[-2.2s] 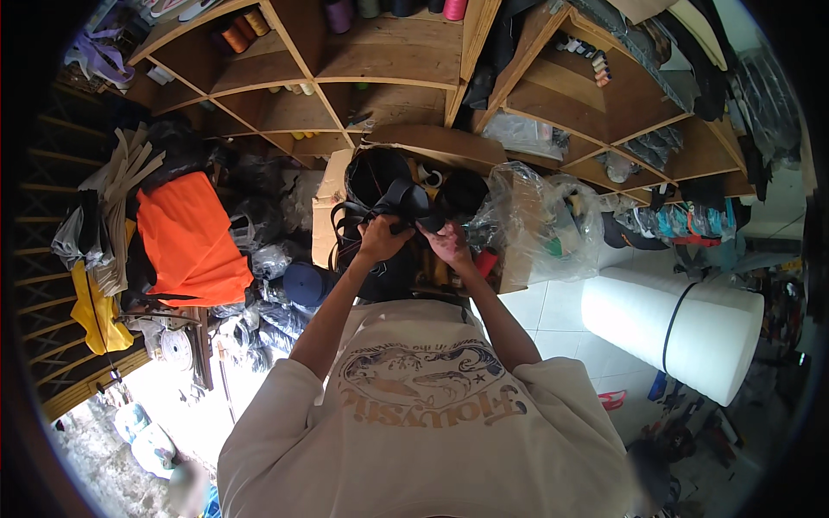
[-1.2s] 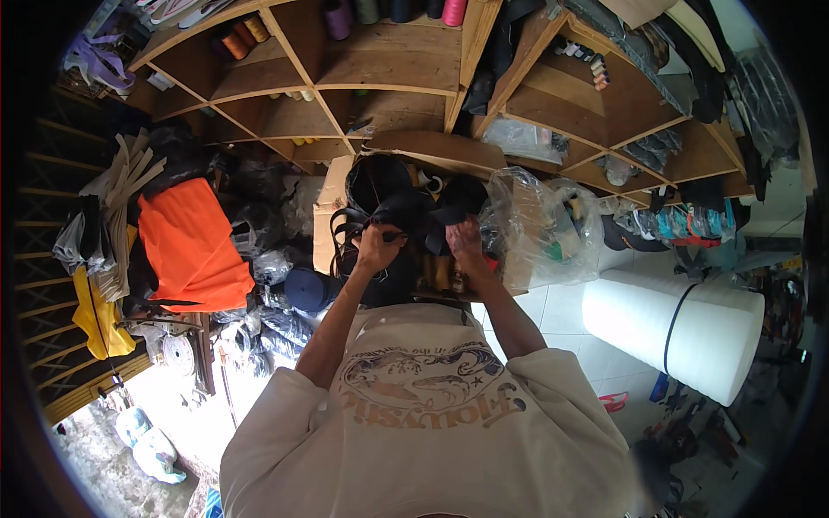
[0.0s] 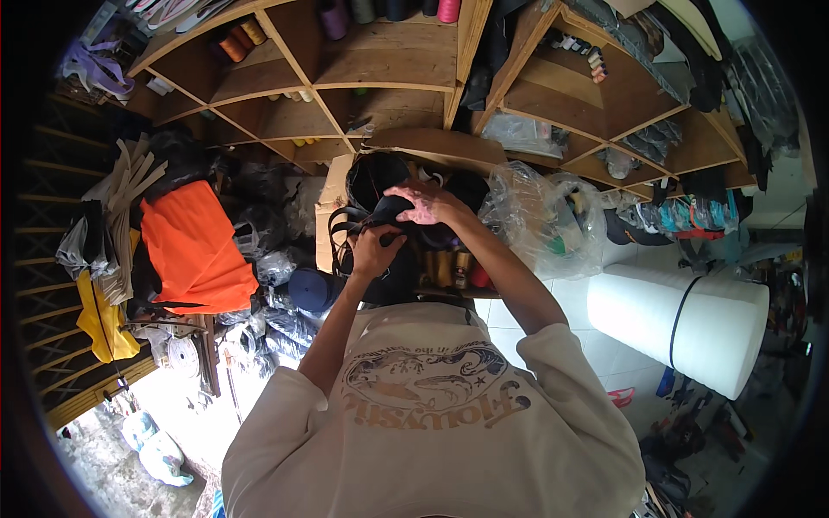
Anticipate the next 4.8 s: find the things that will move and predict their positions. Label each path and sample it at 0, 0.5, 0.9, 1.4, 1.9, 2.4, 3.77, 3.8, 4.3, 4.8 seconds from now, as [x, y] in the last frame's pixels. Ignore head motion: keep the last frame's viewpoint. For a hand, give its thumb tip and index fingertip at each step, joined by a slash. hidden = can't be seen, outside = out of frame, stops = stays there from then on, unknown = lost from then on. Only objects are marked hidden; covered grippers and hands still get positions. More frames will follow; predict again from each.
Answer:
wide black webbing strap: [395, 207] [400, 202] [408, 189] [435, 194] [449, 217] [419, 223] [437, 205] [440, 204] [472, 186] [442, 203]
left hand: [404, 240]/[398, 233] [399, 227]/[391, 211] [390, 240]/[386, 236] [387, 238]/[385, 234] [388, 241]/[385, 236] [393, 246]/[391, 243] [379, 256]/[384, 245] [378, 255]/[384, 244] [388, 248]/[392, 239] [393, 252]/[394, 237]
right hand: [397, 209]/[400, 195] [400, 202]/[401, 196] [437, 159]/[435, 158] [499, 148]/[497, 148] [501, 203]/[493, 204] [413, 233]/[426, 220] [475, 190]/[481, 191] [483, 188]/[489, 190] [511, 186]/[518, 175] [478, 197]/[484, 177]

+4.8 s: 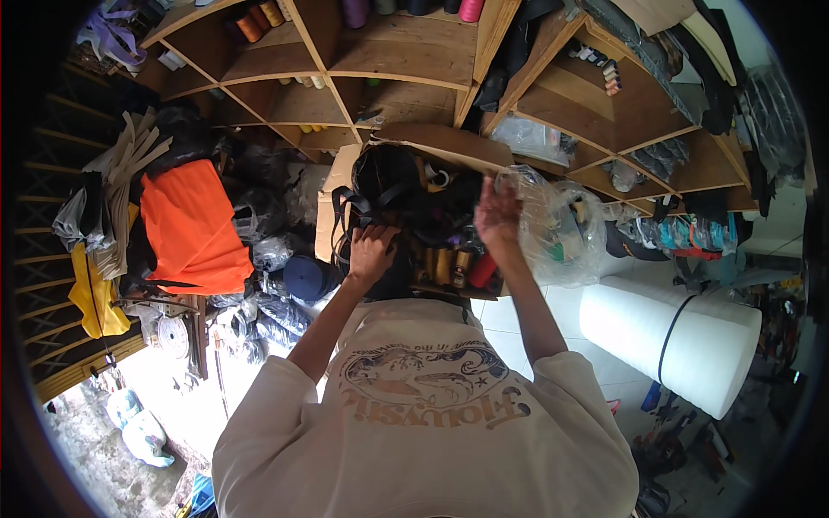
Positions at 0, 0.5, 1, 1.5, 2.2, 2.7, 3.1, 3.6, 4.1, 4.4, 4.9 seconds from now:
wide black webbing strap: [447, 201] [444, 196] hidden hidden hidden hidden hidden hidden hidden [426, 207] [422, 204]
red thread: hidden [369, 212] [382, 197] [406, 198] [399, 194] hidden hidden hidden hidden hidden hidden
left hand: [394, 246]/[396, 231] [393, 249]/[392, 235] [408, 247]/[396, 218] [398, 196]/[396, 185] [397, 197]/[390, 212] [384, 198]/[379, 215] [386, 199]/[394, 215] [395, 206]/[390, 219] [385, 191]/[380, 208] [388, 201]/[379, 193] [403, 232]/[407, 219]
right hand: [483, 198]/[491, 178] [395, 204]/[393, 206] [416, 191]/[420, 192] [414, 199]/[416, 203] [407, 189]/[408, 201] [397, 186]/[398, 195] [408, 179]/[414, 193] [394, 192]/[395, 189] [394, 182]/[402, 193] [430, 213]/[439, 220] [421, 215]/[432, 224]

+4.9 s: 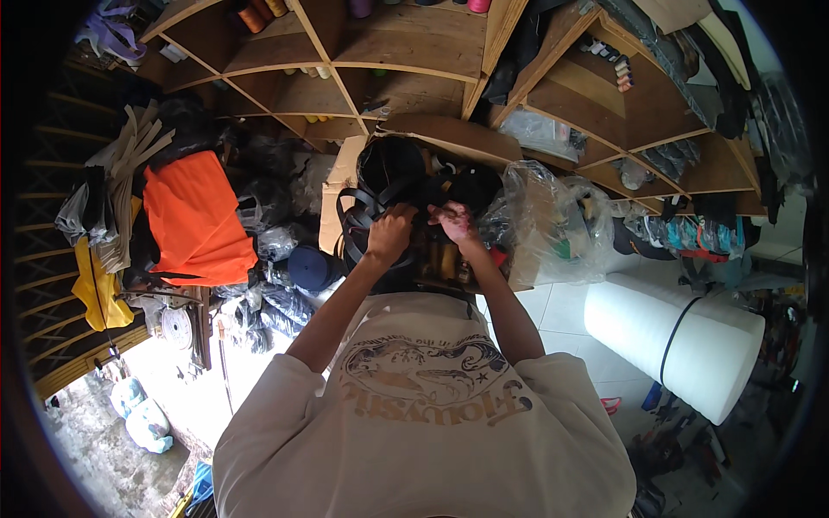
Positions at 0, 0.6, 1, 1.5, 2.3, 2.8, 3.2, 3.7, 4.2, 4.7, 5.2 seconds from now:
wide black webbing strap: [430, 197] [433, 192] [438, 188] [438, 193] [432, 188] [451, 180] [465, 200] [476, 179] [470, 177] [470, 177] [460, 184]
left hand: [410, 224]/[414, 212] [406, 230]/[407, 226] [405, 235]/[407, 220] [434, 224]/[414, 215] [416, 223]/[411, 218] [421, 225]/[416, 220] [430, 226]/[418, 192] [422, 218]/[423, 190] [428, 234]/[427, 232] [424, 217]/[428, 213] [438, 228]/[439, 206]
right hand: [429, 208]/[440, 217] [441, 204]/[446, 206] [440, 194]/[448, 201] [433, 212]/[439, 204] [437, 198]/[442, 199] [462, 182]/[466, 183] [480, 208]/[483, 203] [504, 184]/[504, 176] [490, 184]/[497, 199] [491, 178]/[492, 192] [456, 196]/[461, 186]

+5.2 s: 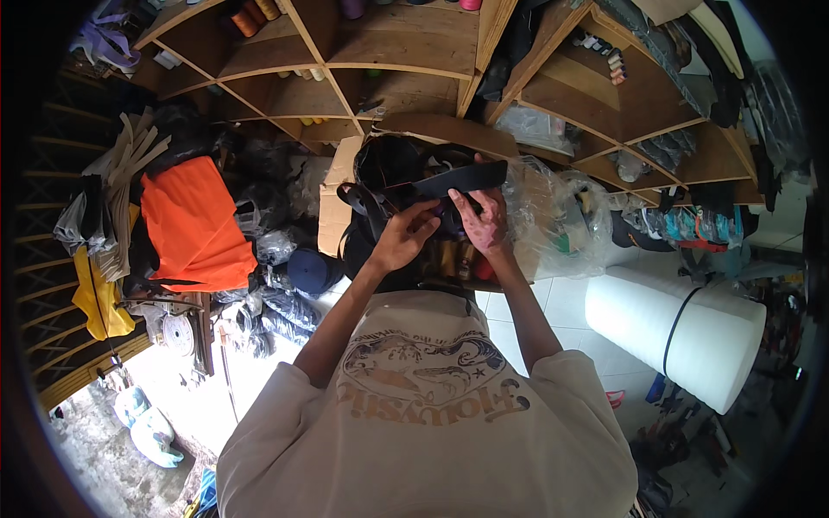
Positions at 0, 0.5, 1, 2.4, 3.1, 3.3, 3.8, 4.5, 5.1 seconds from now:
wide black webbing strap: [456, 181] [437, 197] [410, 209] [411, 253] [583, 203] [530, 167] [467, 161] [487, 161] [495, 163]
loose roll of narrow black strap: [368, 208] [363, 213] [359, 209] [351, 212] [347, 217] [353, 221] stops
left hand: [435, 226]/[435, 205] [417, 206]/[403, 181] [398, 213]/[391, 191] [400, 188]/[398, 177] [389, 199]/[382, 204] [420, 229]/[408, 219] [412, 230]/[409, 222] [411, 231]/[406, 229] [420, 227]/[415, 222]
right hand: [452, 193]/[457, 183] [412, 222]/[411, 192] [436, 285]/[422, 261] [444, 290]/[438, 264] [634, 192]/[624, 188] [545, 180]/[543, 166] [457, 206]/[460, 185] [475, 186]/[481, 189] [461, 178]/[477, 167]

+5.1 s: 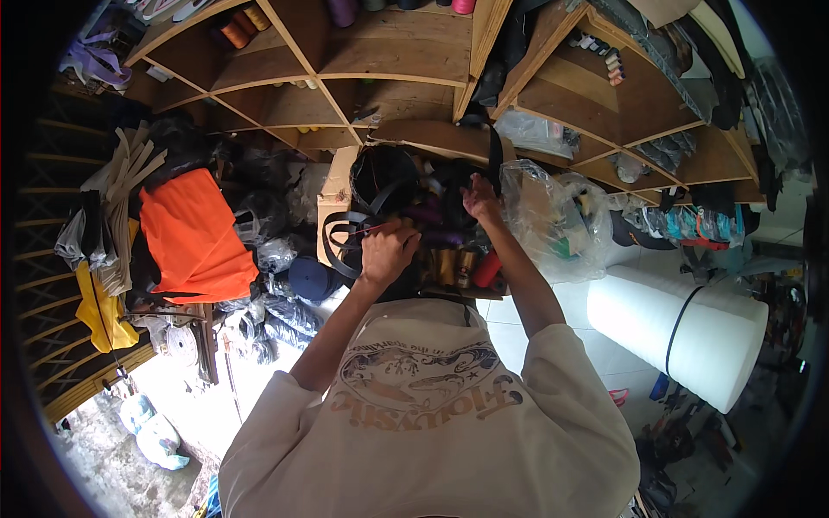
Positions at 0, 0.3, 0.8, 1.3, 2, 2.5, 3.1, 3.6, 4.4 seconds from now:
loose roll of narrow black strap: [352, 234] [360, 226] [371, 234] [371, 219] [367, 232] [370, 238] [368, 228] [378, 233] [376, 244]
red thread: hidden hidden [402, 215] [401, 192] [396, 234] [392, 225] [388, 216] [401, 199] [394, 176]
left hand: [417, 238]/[412, 233] [401, 209]/[412, 206] [403, 192]/[427, 170] [322, 198]/[334, 174] [350, 200]/[335, 207] [369, 221]/[355, 203] [381, 224]/[356, 203] [396, 243]/[373, 219] [401, 249]/[393, 234]
right hand: [458, 184]/[474, 172] [466, 185]/[456, 174] [424, 216]/[410, 207] [439, 196]/[433, 202] [408, 234]/[408, 238] [390, 240]/[394, 210] [395, 213]/[395, 210] [412, 184]/[413, 188] [415, 147]/[416, 150]

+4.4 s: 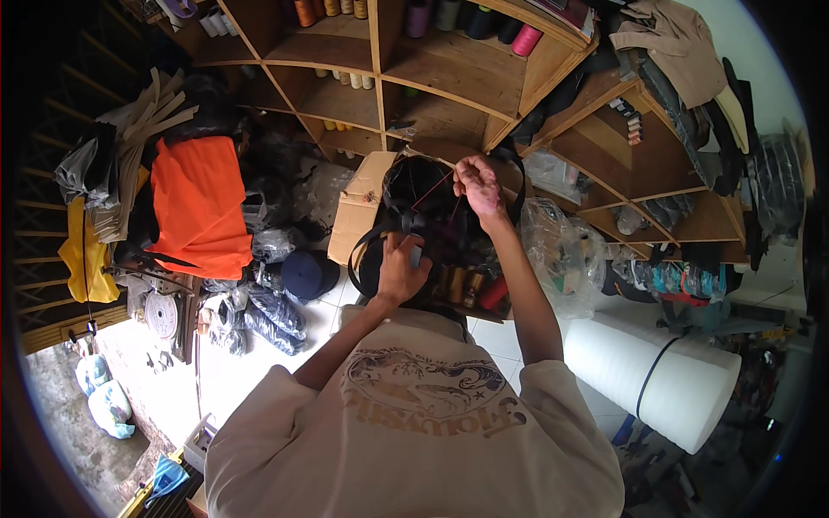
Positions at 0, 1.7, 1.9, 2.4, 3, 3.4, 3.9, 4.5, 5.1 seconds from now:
loose roll of narrow black strap: [402, 249] [387, 235] [387, 230] [403, 227] [400, 230] [394, 234] [386, 259] [384, 265] [385, 256]
red thread: [434, 188] [474, 247] [463, 253] [470, 247] [484, 225] [488, 236] hidden hidden hidden
left hand: [425, 259]/[420, 243] [380, 214]/[381, 205] [379, 209]/[381, 202] [423, 236]/[412, 213] [417, 236]/[406, 219] [406, 230]/[397, 214] [394, 258]/[383, 248] [392, 270]/[380, 259] [385, 249]/[384, 243]
right hand: [460, 166]/[460, 168] [509, 214]/[506, 224] [493, 239]/[498, 241] [500, 239]/[504, 254] [524, 215]/[526, 226] [529, 215]/[532, 220] [527, 204]/[531, 198] [411, 225]/[419, 226] [399, 280]/[396, 271]

